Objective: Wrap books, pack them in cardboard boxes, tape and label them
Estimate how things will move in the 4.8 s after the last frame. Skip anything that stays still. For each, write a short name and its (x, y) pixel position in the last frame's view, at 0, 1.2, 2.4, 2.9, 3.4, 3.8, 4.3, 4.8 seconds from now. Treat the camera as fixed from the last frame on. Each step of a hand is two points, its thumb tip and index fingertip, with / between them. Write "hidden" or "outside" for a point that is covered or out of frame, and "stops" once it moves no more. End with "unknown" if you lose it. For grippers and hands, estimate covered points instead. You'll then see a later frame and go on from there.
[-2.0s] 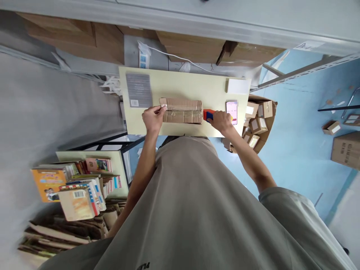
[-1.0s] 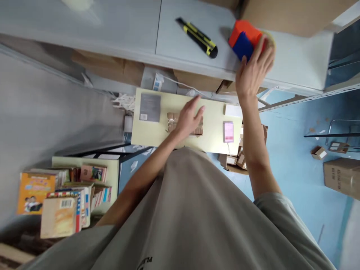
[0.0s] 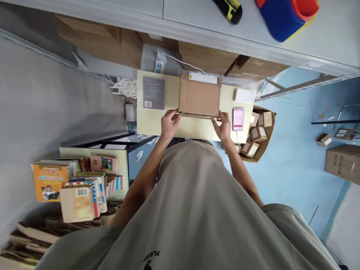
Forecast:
small cardboard box: (200, 96) (198, 106) (202, 109) (202, 109) (202, 109) (199, 108) (196, 106) (194, 108)
grey wrapped book: (154, 93) (154, 93) hidden (155, 94) (148, 98) (197, 87) (201, 108) (200, 106)
left hand: (180, 115)/(181, 112) (181, 111)/(175, 103) unknown
right hand: (211, 116)/(214, 109) (215, 109)/(213, 116) (153, 104)/(157, 100) (159, 98)/(161, 96) (157, 104)/(165, 104) (203, 107)/(203, 104) (215, 113)/(215, 107) (216, 113)/(215, 107)

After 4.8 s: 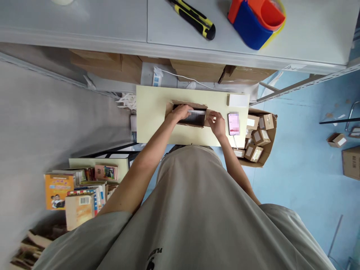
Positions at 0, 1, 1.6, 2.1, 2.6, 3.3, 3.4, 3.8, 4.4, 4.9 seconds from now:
white shipping label: (238, 100) (238, 100) (238, 100) (238, 100) (238, 100) (236, 100) (235, 100) (236, 99) (241, 98) (256, 97)
right hand: (209, 118)/(209, 113) (206, 116)/(208, 107) (208, 121)/(204, 116) (205, 120)/(202, 117) (231, 117)/(227, 114) (242, 102)/(241, 102) (242, 103)/(240, 103) (243, 102)/(242, 102) (242, 98)/(243, 98) (264, 94)/(260, 99)

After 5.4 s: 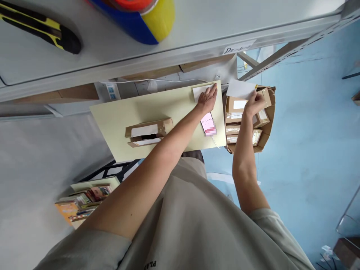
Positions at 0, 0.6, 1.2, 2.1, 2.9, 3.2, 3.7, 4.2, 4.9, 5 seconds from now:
white shipping label: (241, 89) (184, 128) (92, 173) (46, 194) (52, 191) (65, 191) (93, 177) (116, 170) (115, 173) (119, 171)
left hand: (222, 104)/(221, 85) (167, 147)/(171, 144) (105, 183)/(114, 177) (86, 185)/(88, 184) unknown
right hand: (257, 86)/(249, 92) (206, 119)/(210, 127) (123, 150)/(145, 151) (75, 187)/(86, 187) (71, 189)/(99, 182) (89, 182)/(105, 181) (119, 173)/(122, 173) (131, 170)/(133, 170) (132, 171)/(141, 166) (146, 161)/(154, 156)

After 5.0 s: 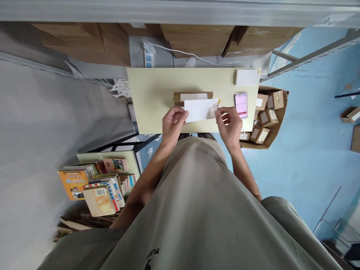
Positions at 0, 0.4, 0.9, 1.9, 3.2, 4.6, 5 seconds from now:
white shipping label: (201, 110) (209, 112) (237, 106) (251, 84) (196, 102) stops
left hand: (190, 111)/(183, 114) (197, 112)/(191, 113) (223, 103)/(220, 104) (242, 86)/(241, 85) (183, 97)/(180, 101) (190, 103)/(191, 96) (192, 115)/(189, 100)
right hand: (214, 112)/(214, 113) (224, 110)/(224, 114) (258, 105)/(253, 108) (267, 87)/(262, 90) (208, 98)/(208, 102) (200, 104)/(199, 97) (195, 113)/(199, 99)

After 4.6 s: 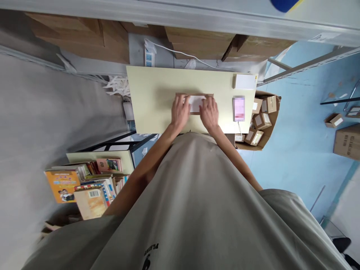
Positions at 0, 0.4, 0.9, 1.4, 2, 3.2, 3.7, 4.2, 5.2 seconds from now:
small cardboard box: (195, 103) (195, 104) (195, 104) (195, 104) (198, 98) (212, 130) (287, 134) (289, 126) hidden
white shipping label: (196, 103) (194, 104) (194, 105) (195, 104) (198, 107) (211, 135) (288, 142) (291, 125) hidden
left hand: (191, 105)/(192, 97) (192, 116)/(190, 101) (184, 117)/(188, 102) (183, 107)/(179, 108) (183, 108)/(180, 104) (199, 125)/(196, 122) (273, 142)/(273, 139) (266, 142)/(275, 138) (165, 181)/(168, 187)
right hand: (200, 106)/(199, 99) (196, 114)/(199, 101) (198, 115)/(201, 102) (206, 106)/(217, 99) (207, 107)/(209, 108) (223, 142)/(220, 148) (299, 144)/(291, 150) (293, 137)/(290, 134) (188, 158)/(186, 151)

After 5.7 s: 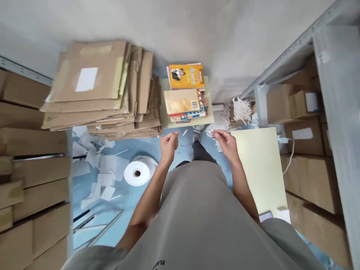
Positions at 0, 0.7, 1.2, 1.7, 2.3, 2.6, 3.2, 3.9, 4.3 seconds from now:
orange book: (186, 76) (186, 76) (186, 76) (186, 76) (189, 82) (190, 68) (127, 35) (127, 83) (126, 81)
left hand: (180, 129)/(169, 142) (166, 105)/(166, 107) (165, 105)/(166, 106) (171, 103)/(165, 95) unknown
right hand: (215, 134)/(212, 132) (195, 109)/(196, 113) (197, 104)/(200, 106) (197, 96)/(202, 100) (202, 85)/(204, 87) (204, 61)/(205, 64) (121, 18)/(128, 28) (123, 77)/(134, 82) (123, 75)/(133, 80)

